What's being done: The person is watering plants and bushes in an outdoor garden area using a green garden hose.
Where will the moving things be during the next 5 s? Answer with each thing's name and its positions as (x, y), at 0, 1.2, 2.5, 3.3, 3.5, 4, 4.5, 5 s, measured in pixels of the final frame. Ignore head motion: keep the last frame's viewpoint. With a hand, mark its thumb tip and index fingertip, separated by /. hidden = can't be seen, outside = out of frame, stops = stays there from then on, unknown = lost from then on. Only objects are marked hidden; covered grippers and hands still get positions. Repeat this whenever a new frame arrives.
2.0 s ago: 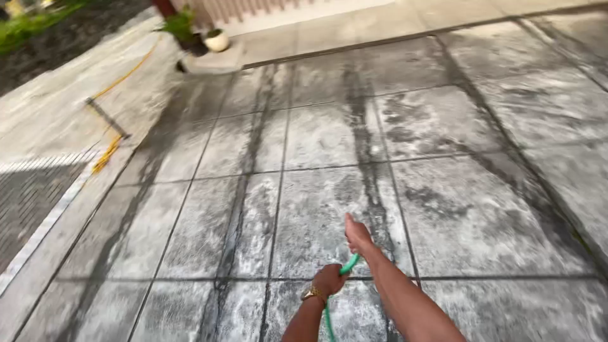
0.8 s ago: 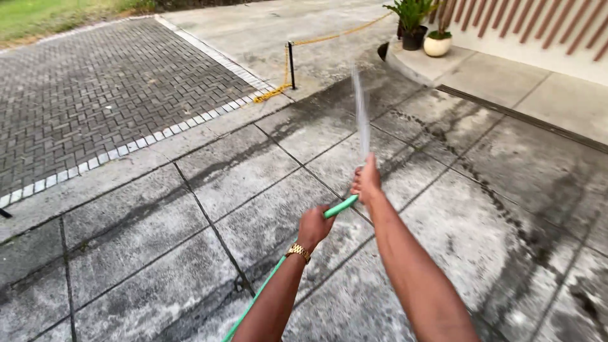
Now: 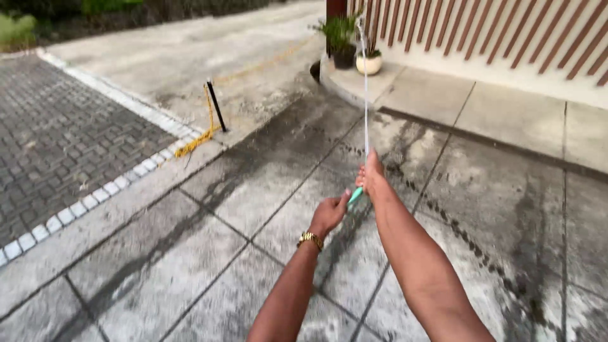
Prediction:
green garden hose: (354, 197) (299, 175) (297, 173) (298, 171) (300, 170) (303, 168) (305, 171) (307, 175)
left hand: (349, 192)/(344, 212) (322, 126)/(321, 148) (323, 124)/(322, 146) (325, 125)/(320, 148) (326, 125)/(321, 147) (328, 125)/(322, 147) (331, 129)/(326, 151) (333, 136)/(328, 156)
right hand: (372, 149)/(365, 166) (338, 92)/(328, 111) (341, 92)/(330, 110) (337, 93)/(328, 111) (339, 93)/(329, 110) (342, 92)/(332, 110) (345, 97)/(335, 113) (347, 103)/(337, 120)

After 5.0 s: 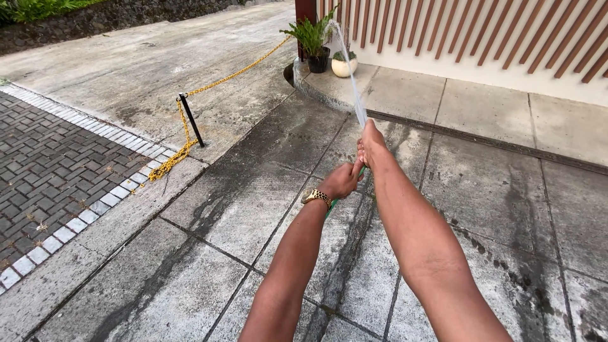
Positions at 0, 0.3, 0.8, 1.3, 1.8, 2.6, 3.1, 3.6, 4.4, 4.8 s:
green garden hose: (333, 205) (332, 205) (333, 204) (340, 207) stops
left hand: (363, 161)/(356, 182) (363, 161)/(357, 183) (364, 160)/(357, 182) (374, 164)/(365, 186) (379, 166)/(369, 186) stops
right hand: (369, 120)/(360, 140) (369, 121)/(359, 139) (372, 119)/(361, 138) (385, 126)/(373, 142) stops

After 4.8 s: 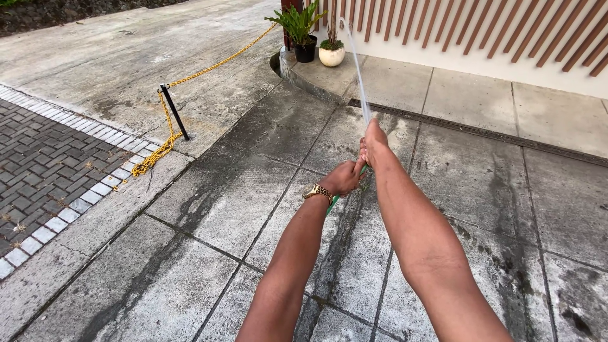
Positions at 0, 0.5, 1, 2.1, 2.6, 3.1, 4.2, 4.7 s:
green garden hose: (333, 201) (334, 202) (335, 201) (336, 201) (336, 201) (334, 203) (323, 203) (319, 203)
left hand: (366, 160)/(358, 182) (366, 160)/(358, 183) (366, 160)/(358, 184) (366, 160)/(357, 185) (367, 160)/(359, 183) (365, 161)/(358, 183) (356, 163)/(347, 185) (350, 163)/(342, 185)
right hand: (375, 119)/(361, 138) (375, 119)/(363, 139) (375, 120)/(364, 138) (376, 120)/(363, 138) (377, 119)/(363, 137) (373, 119)/(362, 138) (362, 119)/(352, 140) (358, 120)/(348, 139)

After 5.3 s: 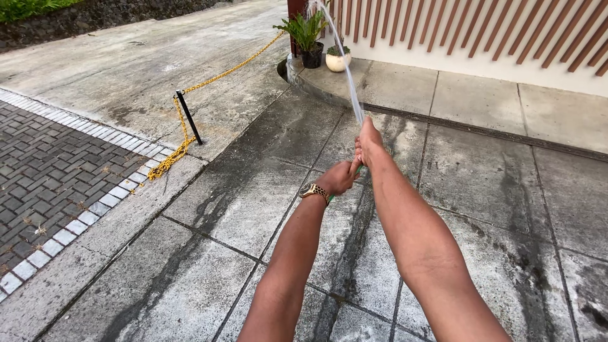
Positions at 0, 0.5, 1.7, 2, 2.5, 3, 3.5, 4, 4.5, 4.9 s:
green garden hose: (331, 199) (322, 202) (316, 196) (316, 196) (315, 195) (330, 174) (327, 144) (326, 139) (332, 143) (334, 147)
left hand: (361, 160)/(352, 182) (352, 163)/(342, 185) (344, 157)/(335, 179) (343, 157)/(336, 179) (342, 157)/(334, 179) (337, 177)/(327, 199) (295, 135)/(296, 158) (292, 132)/(293, 149) (297, 139)/(297, 154) (300, 142)/(299, 158)
right hand: (368, 118)/(356, 138) (361, 119)/(349, 140) (351, 117)/(341, 137) (351, 118)/(341, 137) (350, 118)/(339, 136) (350, 102)/(340, 122) (367, 88)/(360, 105) (369, 81)/(360, 98) (373, 84)/(367, 101) (376, 87)/(368, 104)

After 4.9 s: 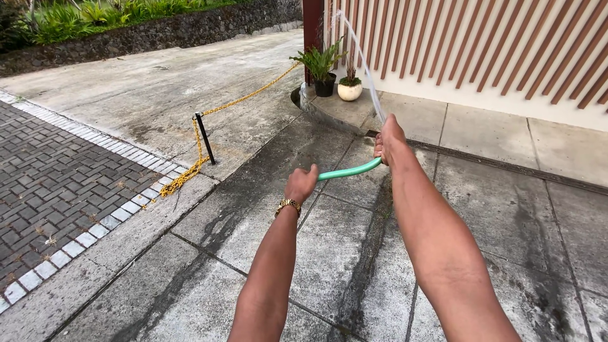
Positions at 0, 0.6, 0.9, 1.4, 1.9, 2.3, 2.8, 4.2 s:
green garden hose: (348, 172) (349, 176) (349, 177) (348, 177) (345, 177) (344, 179) (343, 179) (338, 183)
left hand: (314, 166)/(313, 182) (316, 170)/(315, 185) (318, 171)/(315, 186) (316, 171)/(315, 187) (315, 173)/(314, 190) (313, 176)/(315, 192) (312, 176)/(311, 192) (307, 178)/(308, 194)
right hand: (391, 117)/(383, 133) (391, 123)/(383, 137) (390, 122)/(382, 137) (388, 122)/(380, 138) (385, 124)/(377, 138) (383, 124)/(374, 140) (382, 125)/(373, 142) (376, 129)/(368, 145)

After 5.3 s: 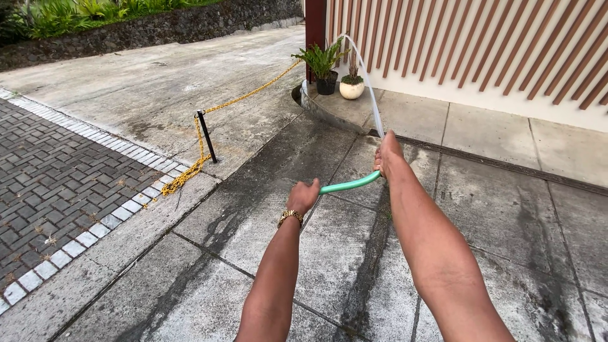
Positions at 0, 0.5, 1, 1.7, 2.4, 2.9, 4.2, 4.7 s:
green garden hose: (349, 184) (350, 187) (351, 189) (352, 190) (352, 190) (349, 190) (42, 275) outside
left hand: (316, 180)/(317, 197) (318, 181)/(315, 198) (318, 184)/(319, 200) (319, 184)/(320, 202) (319, 184)/(319, 202) (317, 183)/(315, 200) (42, 281)/(35, 290) outside
right hand: (391, 132)/(380, 148) (390, 137)/(382, 151) (393, 140)/(384, 155) (394, 141)/(386, 155) (394, 139)/(385, 154) (389, 140)/(380, 154) (52, 170)/(68, 181) outside

